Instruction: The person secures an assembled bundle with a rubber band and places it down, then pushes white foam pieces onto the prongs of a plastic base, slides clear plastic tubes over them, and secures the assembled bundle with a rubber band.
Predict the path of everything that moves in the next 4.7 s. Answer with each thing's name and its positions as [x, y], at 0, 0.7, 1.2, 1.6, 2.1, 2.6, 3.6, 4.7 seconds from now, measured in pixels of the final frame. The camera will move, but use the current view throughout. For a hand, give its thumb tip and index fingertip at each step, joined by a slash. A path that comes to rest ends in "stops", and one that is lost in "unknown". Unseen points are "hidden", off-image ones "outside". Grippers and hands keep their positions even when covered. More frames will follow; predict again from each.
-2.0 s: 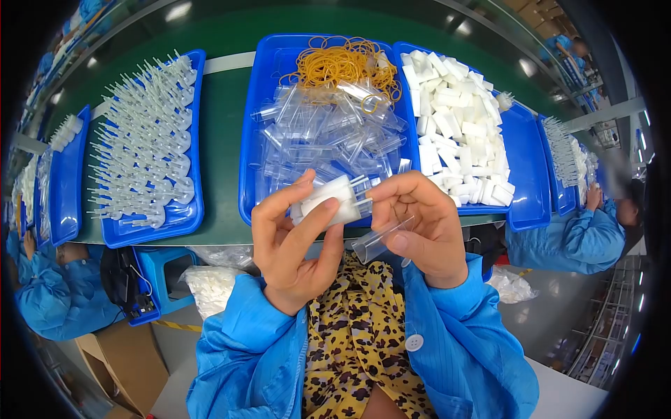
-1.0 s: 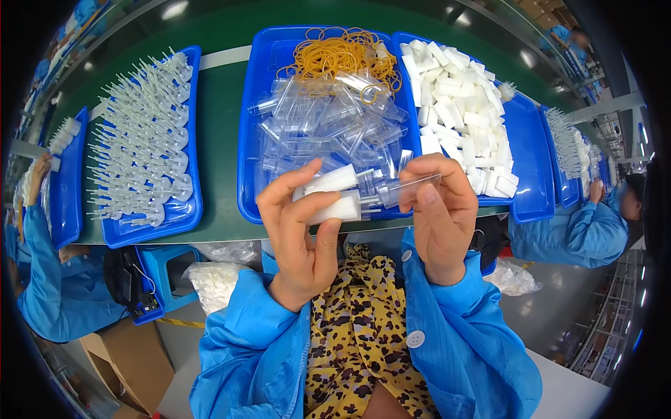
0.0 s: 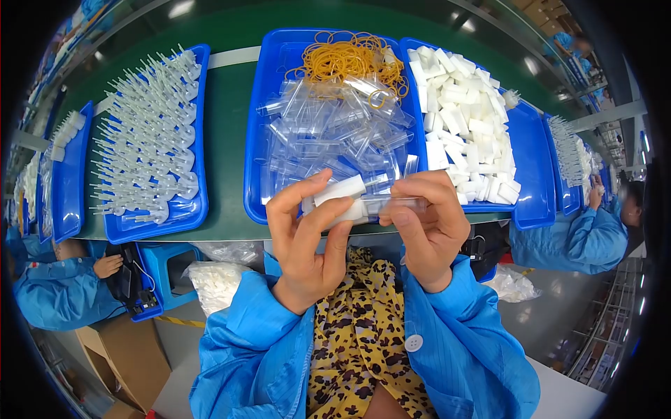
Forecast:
white foam bundle on pronged base: [339, 201] [344, 201] [363, 192] [370, 193] [362, 202] [332, 192] [335, 191] [329, 197]
clear plastic tube: [394, 206] [388, 201] [373, 194] [375, 197] [368, 208] hidden hidden hidden
clear plastic tube: hidden hidden hidden hidden hidden [398, 165] [384, 228] [389, 201]
left hand: [347, 219]/[348, 198] [350, 213]/[345, 194] [365, 216]/[336, 188] [372, 222]/[322, 202] [350, 230]/[342, 185] [324, 216]/[307, 174] [351, 219]/[340, 186] [347, 220]/[341, 188]
right hand: [389, 214]/[396, 182] [379, 209]/[411, 182] [342, 229]/[408, 139] [356, 220]/[395, 166] [351, 228]/[386, 184] [406, 154]/[402, 136] [383, 235]/[367, 195] [388, 206]/[393, 172]

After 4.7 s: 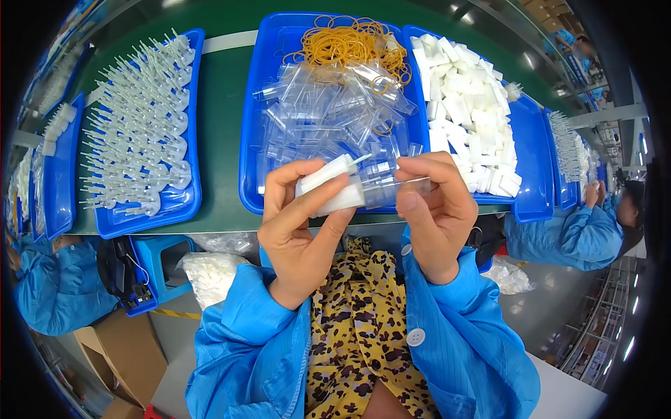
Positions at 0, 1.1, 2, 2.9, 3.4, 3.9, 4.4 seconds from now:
white foam bundle on pronged base: [332, 186] [345, 182] [357, 182] [349, 192] [345, 193] [340, 192] [333, 193]
clear plastic tube: [396, 191] [391, 164] [364, 181] hidden hidden hidden hidden
clear plastic tube: hidden hidden hidden [416, 161] [439, 160] [398, 184] [391, 188]
left hand: [351, 211]/[345, 177] [345, 212]/[362, 168] [355, 208]/[342, 180] [355, 220]/[342, 194] [360, 215]/[348, 189] [356, 210]/[344, 185] [348, 212]/[339, 186]
right hand: [396, 196]/[402, 160] [376, 180]/[407, 125] [378, 191]/[387, 152] [422, 163]/[423, 143] [462, 151]/[460, 132] [417, 184]/[422, 159] [412, 193]/[422, 171]

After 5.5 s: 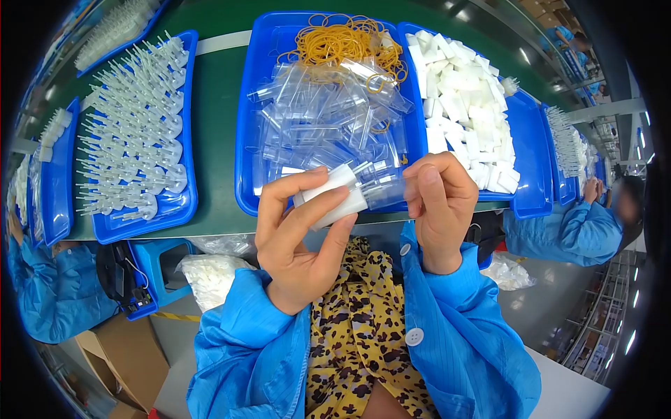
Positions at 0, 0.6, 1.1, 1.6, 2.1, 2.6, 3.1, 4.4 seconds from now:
white foam bundle on pronged base: [333, 196] [336, 200] [337, 194] [357, 182] [361, 186] [322, 182] [342, 195] [351, 190]
clear plastic tube: [389, 193] [389, 195] [377, 184] [383, 152] [367, 185] hidden hidden hidden
left hand: [350, 216]/[344, 192] [351, 216]/[348, 191] [350, 216]/[350, 193] [351, 210]/[347, 169] [362, 217]/[326, 178] [333, 210]/[298, 163] [334, 209]/[312, 184] [364, 218]/[348, 190]
right hand: [424, 167]/[408, 174] [416, 178]/[412, 176] [391, 165]/[391, 168] [344, 213]/[400, 128] [348, 214]/[388, 152] [406, 171]/[423, 128] [411, 155]/[406, 130] [416, 216]/[390, 181]

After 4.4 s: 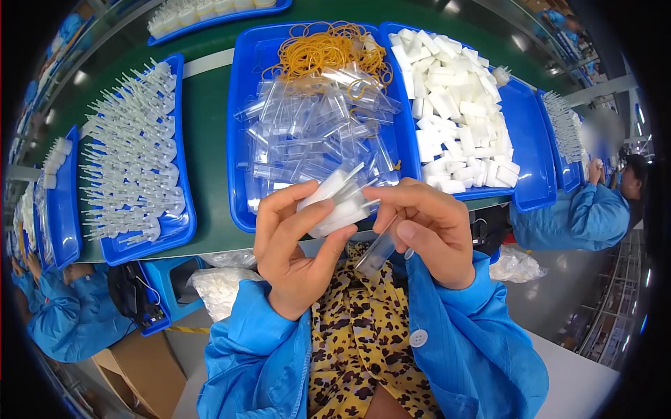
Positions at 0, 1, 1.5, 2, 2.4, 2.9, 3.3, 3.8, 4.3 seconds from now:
white foam bundle on pronged base: [335, 203] [324, 203] [330, 205] [331, 205] [328, 203] [356, 205] [342, 239] [330, 218] [292, 184]
clear plastic tube: [380, 249] [377, 199] [380, 200] [377, 199] [370, 187] [365, 203] hidden hidden hidden
left hand: [352, 230]/[331, 204] [340, 221]/[326, 199] [344, 224]/[338, 204] [347, 228]/[348, 209] [346, 219]/[336, 197] [360, 232]/[335, 205] [354, 269]/[342, 188] [349, 266]/[305, 170] [315, 235]/[268, 126]
right hand: [402, 226]/[370, 194] [415, 191]/[394, 173] [409, 197]/[396, 181] [409, 189]/[395, 174] [374, 201]/[393, 150] [355, 229]/[381, 159] [362, 278]/[350, 190] [347, 257]/[339, 161] [323, 228]/[304, 184]

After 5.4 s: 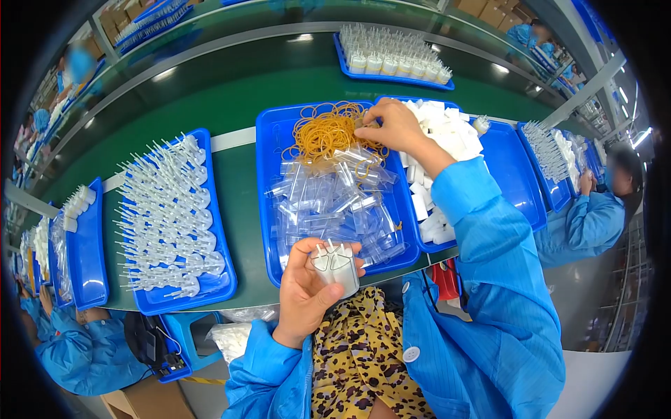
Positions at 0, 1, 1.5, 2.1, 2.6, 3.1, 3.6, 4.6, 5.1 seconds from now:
white foam bundle on pronged base: [335, 269] [328, 268] [324, 263] [324, 240] [300, 242] [344, 255] [384, 264] [486, 128] [486, 128]
yellow rubber band: hidden hidden [342, 128] [345, 188] [336, 248] [345, 259] [387, 262] hidden hidden
left hand: [343, 286]/[329, 240] [330, 279]/[316, 242] [325, 273]/[309, 236] [305, 247]/[307, 216] [269, 261]/[286, 222] [341, 270]/[332, 235] [372, 257]/[389, 238] [228, 291]/[217, 291] [188, 290]/[181, 288]
right hand: [366, 131]/[369, 125] [333, 140]/[342, 137] [343, 125]/[342, 127] [375, 207]/[348, 152] [417, 236]/[390, 236] [347, 271]/[339, 233] [392, 284]/[398, 243] [497, 138]/[502, 127] [421, 204]/[416, 190]

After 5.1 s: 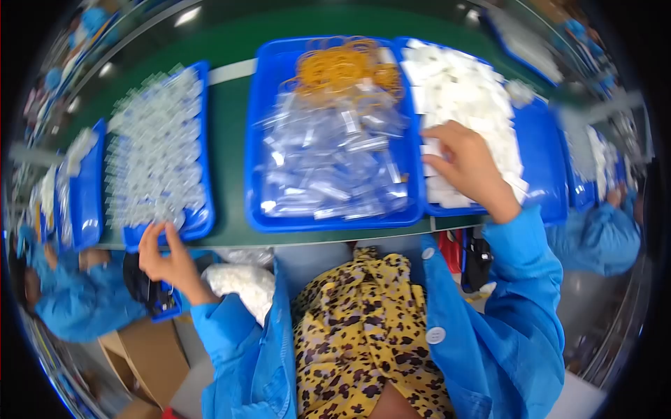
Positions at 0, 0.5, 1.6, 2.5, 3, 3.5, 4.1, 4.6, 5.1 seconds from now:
pronged plastic base: [168, 220] [206, 206] [375, 190] [375, 191] [382, 197] [380, 190] [378, 191] [378, 195] [386, 198]
white foam piece: hidden [450, 167] [395, 193] [376, 202] [385, 212] [387, 203] [390, 203] [391, 204] [398, 207]
white foam piece: hidden hidden hidden hidden [453, 150] [444, 180] [422, 195] [418, 182] [401, 197]
left hand: [168, 226]/[161, 224] [200, 222]/[193, 216] [359, 214]/[368, 193] [363, 220]/[360, 196] [359, 222]/[367, 205] [361, 211]/[366, 199] [364, 214]/[372, 201] [368, 216]/[374, 202] [383, 224]/[372, 196]
right hand: [432, 157]/[428, 139] [444, 171]/[445, 164] [410, 196]/[418, 185] [412, 196]/[425, 174] [452, 159]/[455, 142] [465, 176]/[456, 166] [435, 175]/[439, 174] [432, 176]/[436, 167] [417, 192]/[422, 185]

